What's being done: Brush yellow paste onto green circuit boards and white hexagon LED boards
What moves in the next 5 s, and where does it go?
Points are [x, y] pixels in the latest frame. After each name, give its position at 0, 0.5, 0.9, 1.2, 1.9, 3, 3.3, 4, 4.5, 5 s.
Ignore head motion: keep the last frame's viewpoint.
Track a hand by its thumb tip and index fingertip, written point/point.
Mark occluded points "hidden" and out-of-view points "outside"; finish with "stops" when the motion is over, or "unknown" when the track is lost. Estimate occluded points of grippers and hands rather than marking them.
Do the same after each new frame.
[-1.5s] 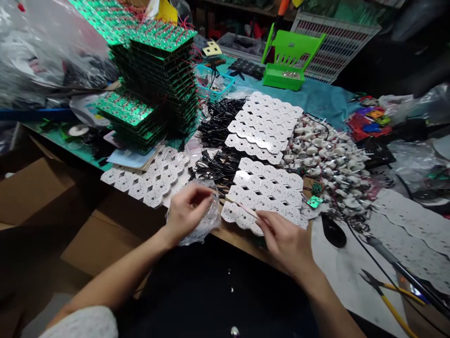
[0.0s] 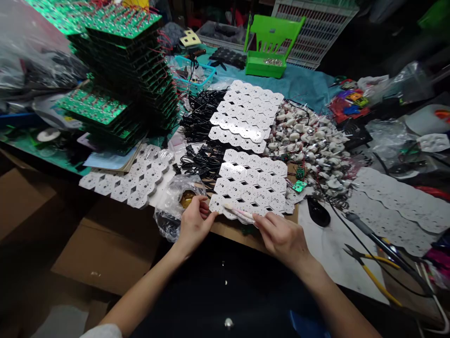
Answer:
pink and white toothbrush: [240, 213] [257, 221] [272, 228] [285, 224] [287, 227] [268, 195] [255, 197] [231, 195] [225, 187] [236, 170]
right hand: [260, 222]/[254, 216] [278, 232]/[271, 226] [297, 241]/[287, 235] [306, 240]/[298, 233] [309, 243]/[299, 235] [284, 206]/[278, 204] [272, 206]/[265, 203] [245, 201]/[240, 200] [242, 196]/[236, 195] [245, 175]/[246, 178]

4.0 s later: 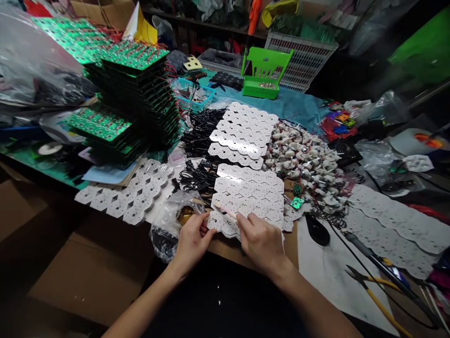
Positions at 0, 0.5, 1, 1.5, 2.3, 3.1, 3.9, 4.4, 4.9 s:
pink and white toothbrush: [229, 212] [224, 204] [234, 187] [248, 191] [265, 200] [281, 196] [260, 178] [250, 176] [237, 174]
right hand: [243, 219]/[238, 217] [240, 213]/[235, 211] [244, 191]/[244, 195] [259, 198]/[258, 200] [276, 210]/[273, 210] [289, 204]/[287, 204] [270, 187]/[268, 187] [260, 184]/[258, 185] [246, 180]/[244, 181]

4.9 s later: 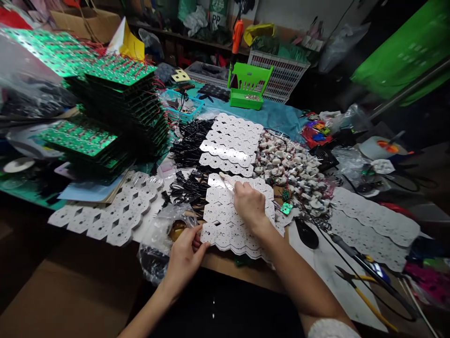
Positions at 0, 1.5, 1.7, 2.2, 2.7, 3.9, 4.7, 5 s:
pink and white toothbrush: [229, 184] [225, 249] [196, 243] [191, 238] [221, 244] [248, 247] [265, 263] [283, 268]
white hexagon LED board panel: [238, 213] [252, 123] [234, 120] [232, 139] [231, 133] stops
left hand: [207, 241]/[205, 227] [208, 152]/[207, 141] [206, 140]/[205, 130] [202, 142]/[199, 133] [196, 255]/[195, 256] [203, 243]/[194, 232] [205, 242]/[196, 228] [205, 242]/[196, 228]
right hand: [238, 190]/[236, 190] [242, 264]/[238, 257] [211, 252]/[206, 246] [205, 247]/[203, 243] [235, 255]/[232, 249] [265, 260]/[259, 252] [284, 275]/[278, 268] [302, 283]/[296, 277]

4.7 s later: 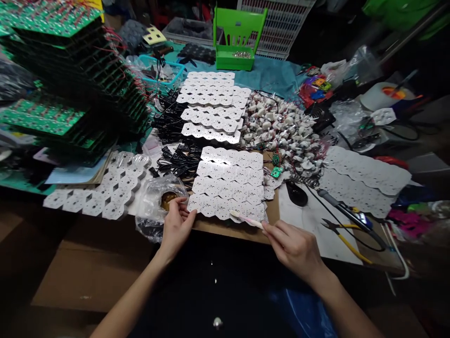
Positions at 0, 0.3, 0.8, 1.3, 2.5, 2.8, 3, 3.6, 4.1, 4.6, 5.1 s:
pink and white toothbrush: [250, 221] [267, 222] [270, 210] [253, 205] [221, 188] [207, 186] [212, 178] [224, 181] [238, 183] [250, 187] [264, 191]
right hand: [267, 228]/[262, 223] [283, 232]/[278, 228] [285, 219]/[280, 218] [268, 210]/[263, 208] [233, 190]/[233, 194] [218, 188]/[220, 193] [222, 181]/[223, 184] [232, 182]/[233, 185] [248, 186]/[248, 189] [260, 191]/[258, 192] [274, 198]/[272, 197]

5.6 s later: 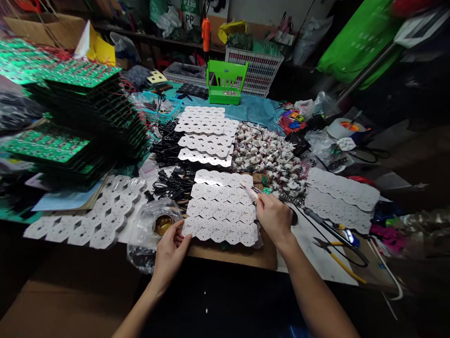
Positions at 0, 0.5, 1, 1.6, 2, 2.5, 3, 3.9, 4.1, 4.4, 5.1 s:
pink and white toothbrush: [252, 192] [239, 186] [226, 180] [211, 184] [206, 179] [238, 232] [179, 231] [204, 230] [207, 221] [217, 234] [234, 227]
white hexagon LED board panel: [221, 207] [221, 206] [221, 207] [221, 208] [220, 209] [231, 180] [207, 128] stops
white hexagon LED board panel: hidden hidden hidden hidden hidden [201, 217] [201, 217] [216, 202] [218, 202] [218, 202] [222, 203]
left hand: [190, 233]/[184, 220] [189, 233]/[185, 221] [189, 233]/[186, 220] [189, 234]/[186, 222] [192, 237]/[188, 222] [188, 188]/[186, 185] [181, 134]/[176, 129] [194, 236]/[179, 223] [194, 233]/[181, 222] [191, 232]/[182, 222] [194, 230]/[188, 221]
right hand: [259, 198]/[260, 201] [245, 191]/[246, 194] [233, 187]/[235, 190] [218, 185]/[220, 188] [213, 182]/[214, 184] [255, 247]/[254, 238] [194, 237]/[191, 235] [217, 236]/[216, 233] [219, 225]/[218, 224] [231, 237]/[228, 235] [249, 233]/[246, 230]

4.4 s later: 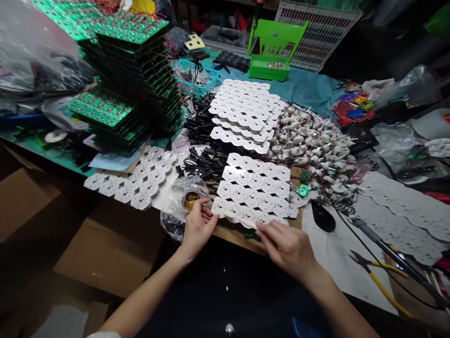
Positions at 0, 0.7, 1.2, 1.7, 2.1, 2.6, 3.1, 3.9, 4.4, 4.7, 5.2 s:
pink and white toothbrush: [245, 222] [263, 218] [282, 225] [296, 232] [302, 237] [282, 219] [266, 201] [237, 192] [240, 174] [255, 188] [266, 194]
white hexagon LED board panel: [253, 190] [258, 192] [260, 192] [262, 192] [262, 194] [260, 195] [258, 193] stops
right hand: [261, 229]/[257, 225] [281, 229]/[276, 225] [302, 240]/[295, 236] [315, 247]/[309, 245] [323, 255]/[316, 253] [300, 228]/[293, 226] [282, 210]/[278, 212] [250, 199]/[250, 202] [253, 180]/[251, 183] [266, 193]/[264, 196] [279, 200]/[277, 202]

